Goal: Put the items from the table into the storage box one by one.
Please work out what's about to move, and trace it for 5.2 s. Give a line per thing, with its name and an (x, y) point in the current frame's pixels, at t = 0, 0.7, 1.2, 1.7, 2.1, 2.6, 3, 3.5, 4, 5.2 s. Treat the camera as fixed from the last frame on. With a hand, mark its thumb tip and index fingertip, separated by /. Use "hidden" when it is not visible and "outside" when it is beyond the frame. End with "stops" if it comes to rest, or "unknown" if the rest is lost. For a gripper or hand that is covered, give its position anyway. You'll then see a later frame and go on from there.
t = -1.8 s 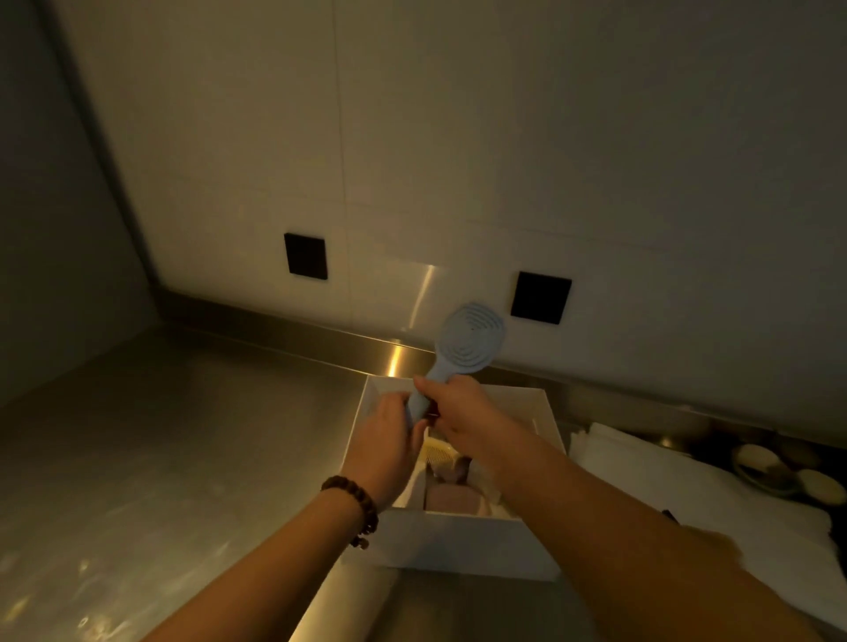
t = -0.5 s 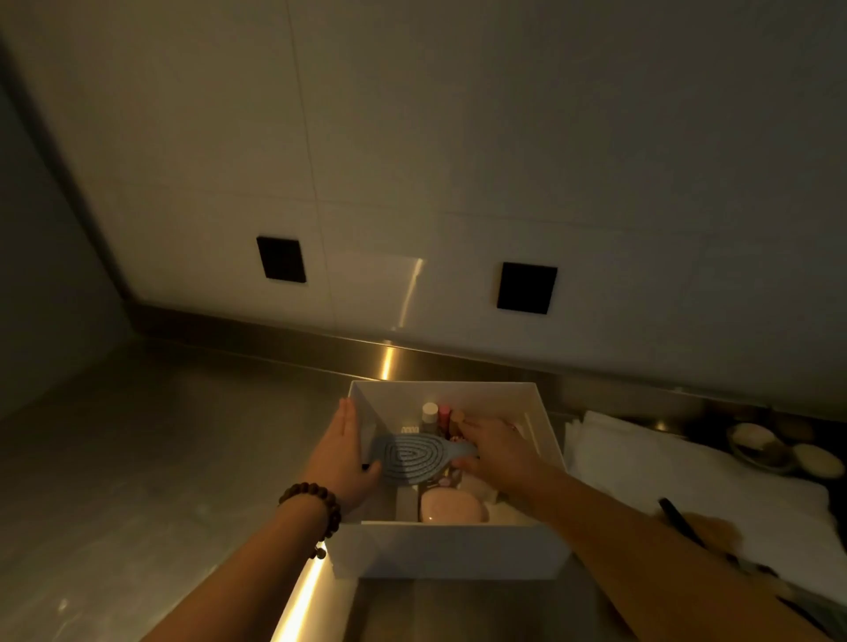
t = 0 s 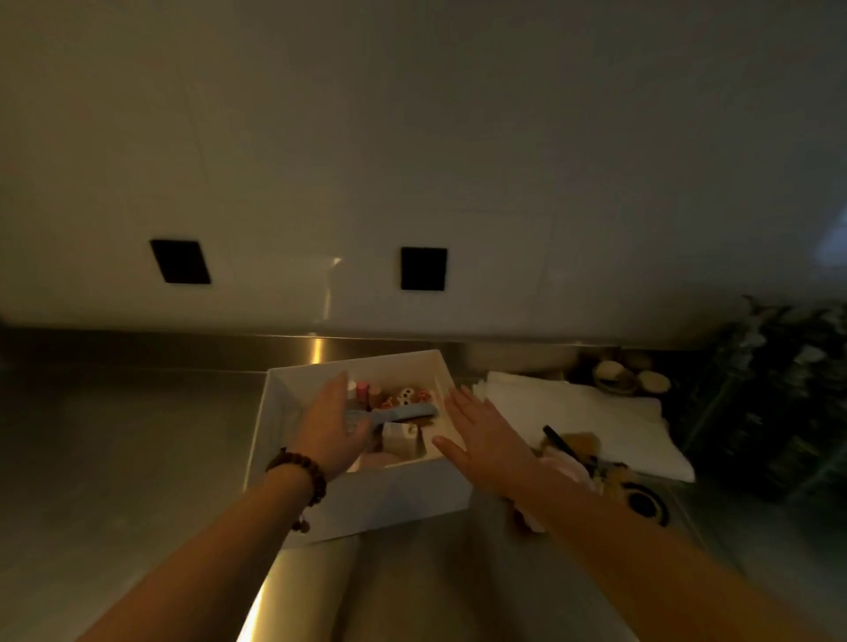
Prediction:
small pink and white plush toy: (562, 466) (562, 466) (560, 470) (507, 379) (397, 362) (333, 437) (316, 463) stops
brown teddy bear keychain: (602, 470) (602, 470) (574, 495) (565, 437) (507, 390) (413, 382) (386, 385) (372, 439) (375, 464) (396, 456)
left hand: (374, 413)/(356, 375) (583, 512)/(555, 440) (561, 471)/(554, 449) (510, 385)/(492, 364) (405, 367)/(388, 351) (328, 450)/(335, 421) (331, 423)/(324, 397) (335, 446)/(341, 408) (344, 474)/(351, 450) (359, 468)/(361, 446)
right hand: (435, 432)/(446, 387) (630, 505)/(652, 464) (597, 495)/(596, 476) (591, 446)/(597, 418) (527, 402)/(531, 364) (423, 383)/(420, 353) (397, 381)/(389, 353) (385, 426)/(370, 406) (400, 464)/(387, 457) (415, 387)/(411, 380)

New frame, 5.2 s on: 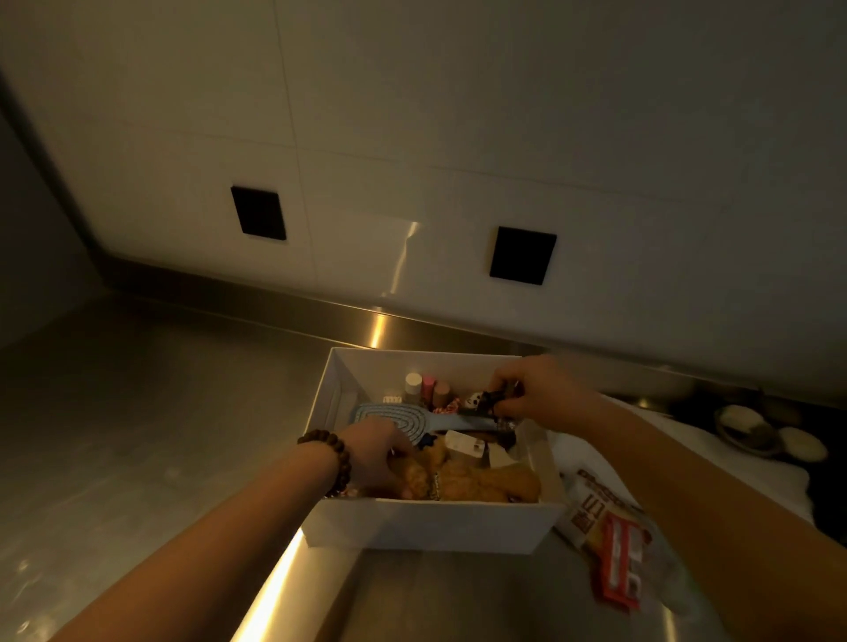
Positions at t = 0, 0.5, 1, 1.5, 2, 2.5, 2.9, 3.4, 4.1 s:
small red packet: (621, 560) (621, 560) (621, 560) (621, 560) (621, 560) (632, 573) (641, 583) (646, 533) (375, 401)
round black case with gold ring: (759, 609) (759, 609) (759, 609) (759, 609) (759, 609) (755, 611) (732, 600) (682, 516) (458, 393)
left hand: (414, 486)/(418, 456) (409, 487)/(405, 472) (402, 484)/(403, 469) (412, 470)/(415, 466) (498, 443)/(497, 409) (681, 585)/(666, 507) (644, 617)/(644, 536) (664, 560)/(647, 481) (382, 413)/(375, 376)
right hand: (494, 406)/(490, 396) (475, 460)/(456, 422) (491, 446)/(489, 443) (472, 487)/(471, 474) (580, 437)/(568, 421) (758, 620)/(768, 568) (731, 624)/(742, 583) (670, 546)/(686, 498) (444, 414)/(450, 378)

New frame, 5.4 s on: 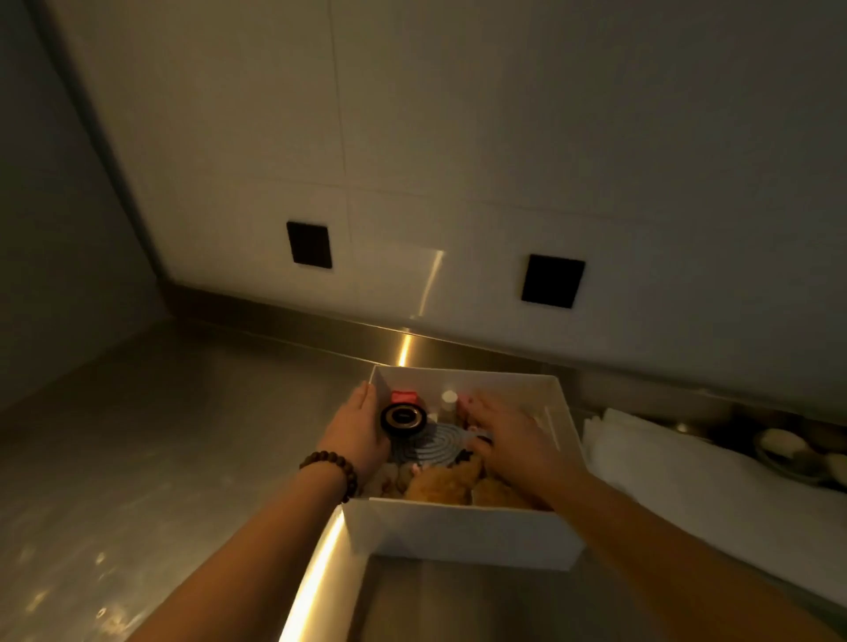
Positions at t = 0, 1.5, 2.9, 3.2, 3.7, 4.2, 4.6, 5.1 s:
white and yellow snack packet: hidden (672, 578) (468, 441) (465, 440) (454, 442) stops
small clear packet with green item: hidden outside (512, 412) (505, 416) (520, 419) stops
white storage box: (463, 471) (463, 471) (463, 471) (463, 471) (463, 471) (463, 471) (465, 470) (620, 558)
left hand: (396, 431)/(380, 379) (675, 621)/(664, 534) (475, 461)/(469, 409) (475, 463)/(468, 412) (446, 419)/(427, 367) (410, 443)/(384, 393) (397, 436)/(386, 389) (542, 494)/(529, 405)
right hand: (461, 432)/(459, 392) outside/(738, 605) (511, 414)/(509, 394) (499, 412)/(510, 399) (510, 417)/(526, 374) (534, 436)/(546, 400) (542, 442)/(553, 408) (733, 600)/(792, 530)

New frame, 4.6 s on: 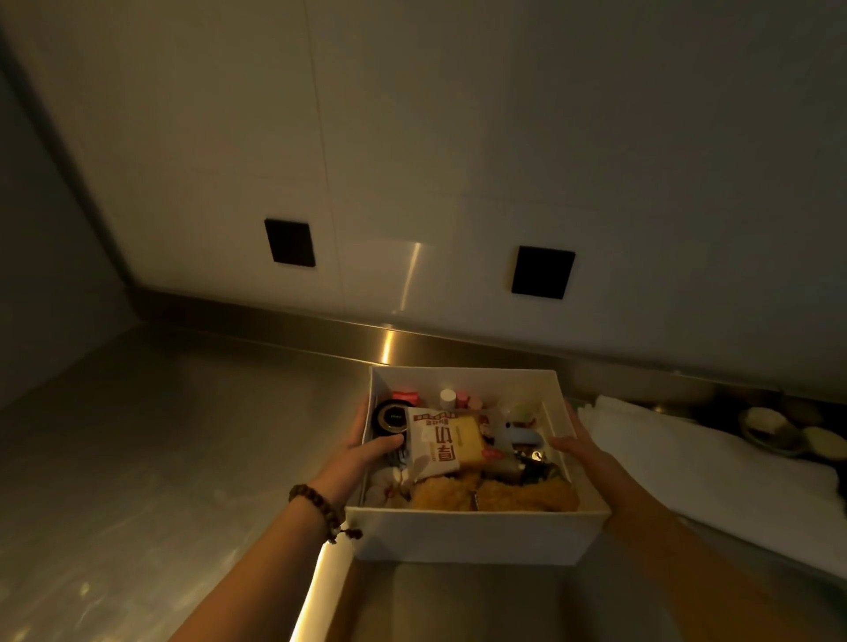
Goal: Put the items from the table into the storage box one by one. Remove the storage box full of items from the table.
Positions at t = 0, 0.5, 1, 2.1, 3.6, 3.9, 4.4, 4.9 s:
white storage box: (470, 470) (632, 550) outside hidden hidden hidden hidden hidden
left hand: (399, 441)/(384, 391) (553, 493)/(533, 402) outside unknown
right hand: (543, 436)/(552, 401) (745, 585)/(792, 510) outside unknown

